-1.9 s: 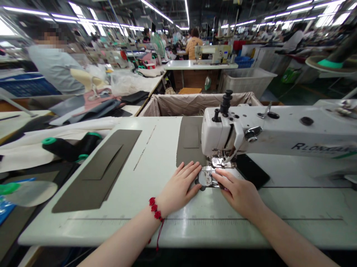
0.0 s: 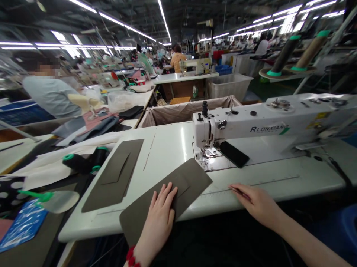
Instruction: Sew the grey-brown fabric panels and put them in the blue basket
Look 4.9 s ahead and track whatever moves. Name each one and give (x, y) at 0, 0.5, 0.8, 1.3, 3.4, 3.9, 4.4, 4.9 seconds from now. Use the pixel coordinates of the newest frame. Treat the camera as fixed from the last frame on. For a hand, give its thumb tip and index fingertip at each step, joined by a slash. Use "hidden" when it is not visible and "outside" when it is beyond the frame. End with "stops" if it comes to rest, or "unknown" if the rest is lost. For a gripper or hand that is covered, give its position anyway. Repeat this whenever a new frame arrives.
grey-brown fabric panel: (166, 199) (182, 195) (182, 195) (183, 196) hidden (117, 171) stops
grey-brown fabric panel: hidden hidden hidden hidden outside (336, 248) (258, 223) (186, 201)
small thread snips: (237, 191) (243, 215) (237, 209) (251, 205) outside (333, 230) (263, 197) (208, 170)
left hand: (171, 204)/(179, 187) (203, 197)/(206, 181) unknown
right hand: (236, 192)/(228, 187) (243, 220)/(244, 224) (236, 215)/(236, 215) (249, 211)/(248, 211) outside unknown

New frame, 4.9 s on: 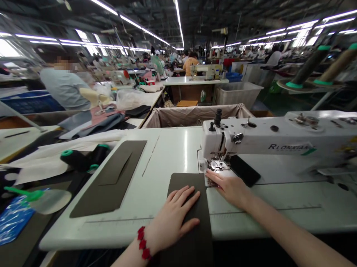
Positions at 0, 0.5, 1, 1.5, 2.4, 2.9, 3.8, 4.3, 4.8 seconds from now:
grey-brown fabric panel: (187, 221) (198, 212) (199, 210) (198, 206) (197, 191) (197, 175) (192, 154) (193, 150) (193, 147)
left hand: (197, 219)/(201, 193) (208, 206)/(211, 179) (208, 205)/(211, 179) (208, 202)/(211, 179) (206, 195)/(211, 183) (204, 193)/(210, 183) (203, 186)/(207, 173) unknown

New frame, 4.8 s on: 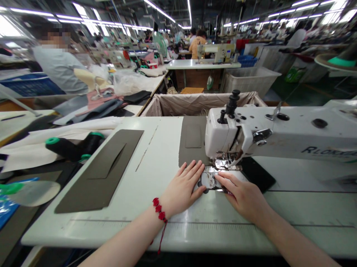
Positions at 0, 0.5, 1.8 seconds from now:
grey-brown fabric panel: (195, 141) hidden (187, 236)
small thread snips: (221, 190) (220, 189) (285, 259)
right hand: (228, 191)/(216, 177) (228, 191)/(216, 177) outside

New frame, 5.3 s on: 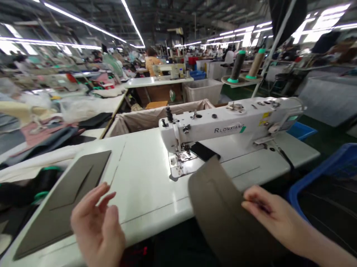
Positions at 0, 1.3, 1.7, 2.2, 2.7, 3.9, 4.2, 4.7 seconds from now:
grey-brown fabric panel: (234, 219) (172, 198) (172, 198) (171, 196) (170, 189) (161, 158) (160, 152) (160, 150)
small thread snips: (254, 202) (185, 176) stops
left hand: (126, 207)/(111, 190) (178, 191)/(178, 172) (178, 189)/(178, 171) (176, 187)/(179, 174) (175, 186)/(179, 175) (173, 182)/(175, 170) (171, 179)/(173, 167) unknown
right hand: (229, 205)/(232, 209) (191, 175)/(181, 168) stops

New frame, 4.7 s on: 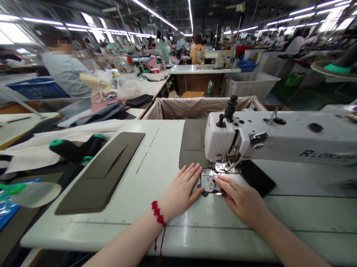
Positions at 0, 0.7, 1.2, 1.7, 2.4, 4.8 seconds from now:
grey-brown fabric panel: (195, 149) (196, 146) (169, 195) (176, 233) (182, 237) (110, 170)
small thread snips: (221, 194) (221, 193) (224, 194) (271, 249) outside hidden
right hand: (228, 194)/(216, 180) (227, 194)/(216, 180) (228, 194)/(219, 182) (272, 260)/(260, 251) outside unknown

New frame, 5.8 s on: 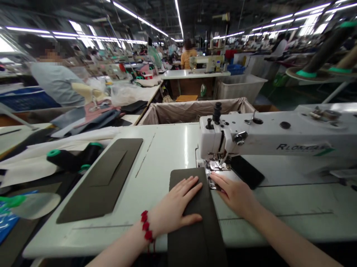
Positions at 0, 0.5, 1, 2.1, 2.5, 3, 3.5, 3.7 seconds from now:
grey-brown fabric panel: (193, 219) (198, 214) (198, 211) (195, 196) (195, 182) (191, 163) (190, 152) (190, 147)

